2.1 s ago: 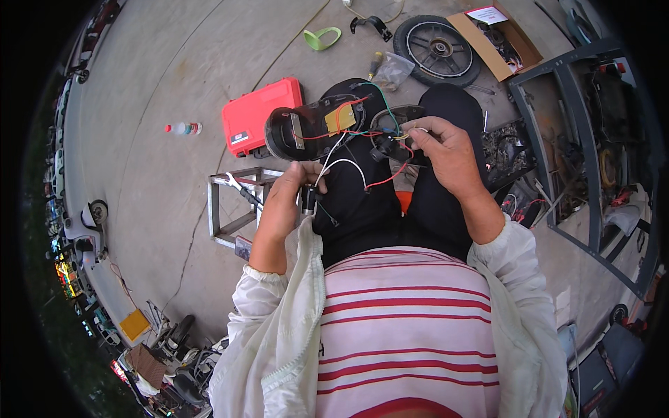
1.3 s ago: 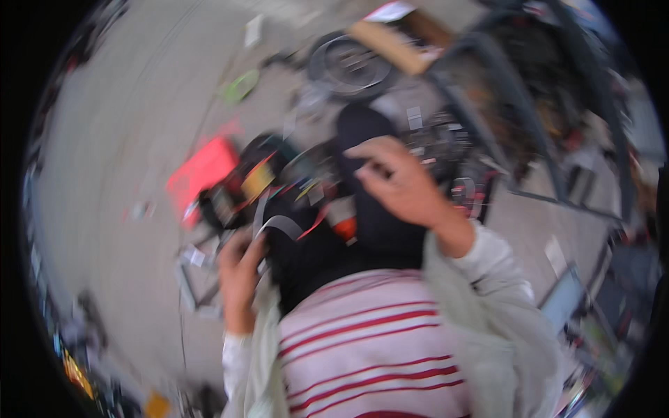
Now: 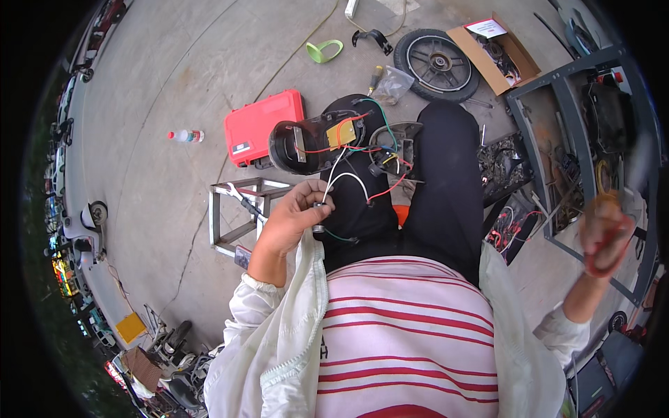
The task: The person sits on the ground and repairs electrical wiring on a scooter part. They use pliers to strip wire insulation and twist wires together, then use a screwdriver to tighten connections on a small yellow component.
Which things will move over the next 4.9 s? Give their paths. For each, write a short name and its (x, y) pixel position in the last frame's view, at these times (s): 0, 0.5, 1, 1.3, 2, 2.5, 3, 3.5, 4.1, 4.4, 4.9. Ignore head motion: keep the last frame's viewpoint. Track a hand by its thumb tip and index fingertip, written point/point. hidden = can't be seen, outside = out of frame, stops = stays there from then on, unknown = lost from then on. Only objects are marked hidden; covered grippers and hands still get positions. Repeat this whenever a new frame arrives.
orange-handled scissors: (619, 214) (396, 219) (387, 216) (386, 216) (391, 212) (394, 207) (394, 208) (392, 207) (393, 209) (396, 211) (404, 215)
left hand: (327, 209)/(331, 191) (322, 210)/(324, 177) (324, 210)/(328, 178) (323, 212)/(328, 180) (343, 184)/(338, 189) (349, 181)/(337, 182) (349, 178)/(341, 182) (349, 180)/(341, 182) (350, 180)/(342, 181) (353, 183)/(347, 185) (353, 183)/(347, 183)
right hand: (626, 230)/(597, 216) (395, 241)/(427, 243) (379, 240)/(411, 238) (379, 239)/(408, 237) (392, 233)/(417, 223) (391, 230)/(423, 214) (390, 234)/(422, 214) (389, 231)/(423, 213) (388, 235)/(426, 218) (392, 237)/(430, 219) (406, 245)/(438, 219)

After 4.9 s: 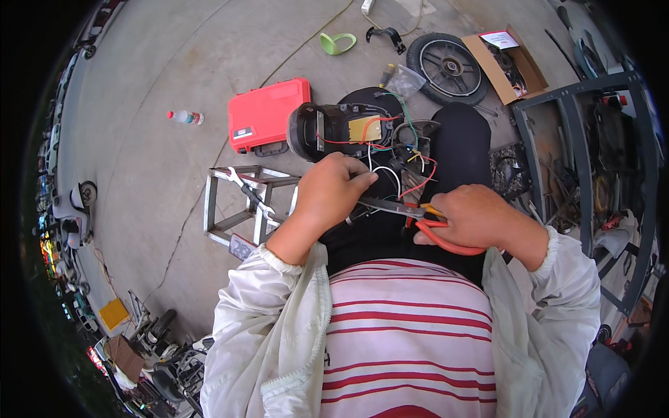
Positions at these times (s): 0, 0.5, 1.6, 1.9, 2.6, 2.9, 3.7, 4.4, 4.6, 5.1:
orange-handled scissors: (420, 213) (437, 125) (388, 112) (402, 105) (449, 169) (441, 176) (437, 170) stops
left hand: (372, 177)/(364, 177) (361, 158)/(351, 160) (384, 144)/(382, 147) (383, 144)/(384, 148) (372, 139)/(372, 140) (373, 139)/(370, 142) (377, 140)/(379, 142) (377, 141)/(381, 143) stops
right hand: (422, 243)/(452, 219) (421, 155)/(432, 150) (382, 141)/(394, 126) (385, 132)/(395, 123) (441, 197)/(471, 172) (430, 203)/(467, 187) (425, 200)/(466, 183) (428, 194)/(463, 174) stops

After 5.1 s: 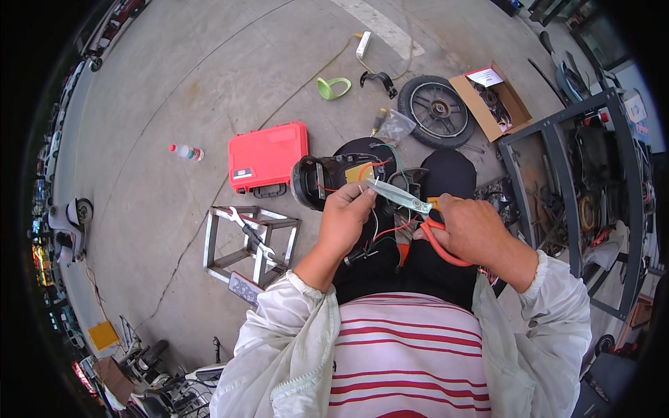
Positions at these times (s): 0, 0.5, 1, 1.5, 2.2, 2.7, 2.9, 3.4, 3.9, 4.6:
orange-handled scissors: (426, 210) (430, 211) (435, 202) (412, 173) (397, 168) (395, 173) (393, 180) (412, 165) (485, 146) (436, 202)
right hand: (419, 234)/(452, 218) (421, 224)/(446, 232) (435, 199)/(452, 224) (399, 190)/(411, 177) (387, 191)/(398, 180) (385, 197)/(398, 183) (388, 198)/(399, 180) (397, 192)/(418, 176) (465, 161)/(473, 174) (428, 231)/(464, 209)

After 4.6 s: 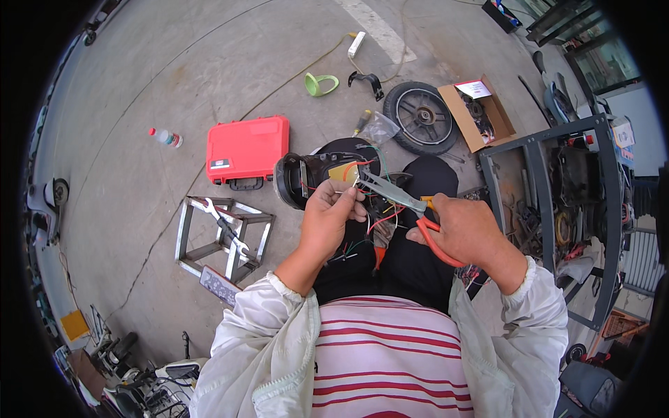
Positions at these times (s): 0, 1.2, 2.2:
orange-handled scissors: (420, 208) (408, 218) (409, 216)
right hand: (410, 237)/(446, 217) (403, 240)/(435, 228) (407, 240)/(435, 226)

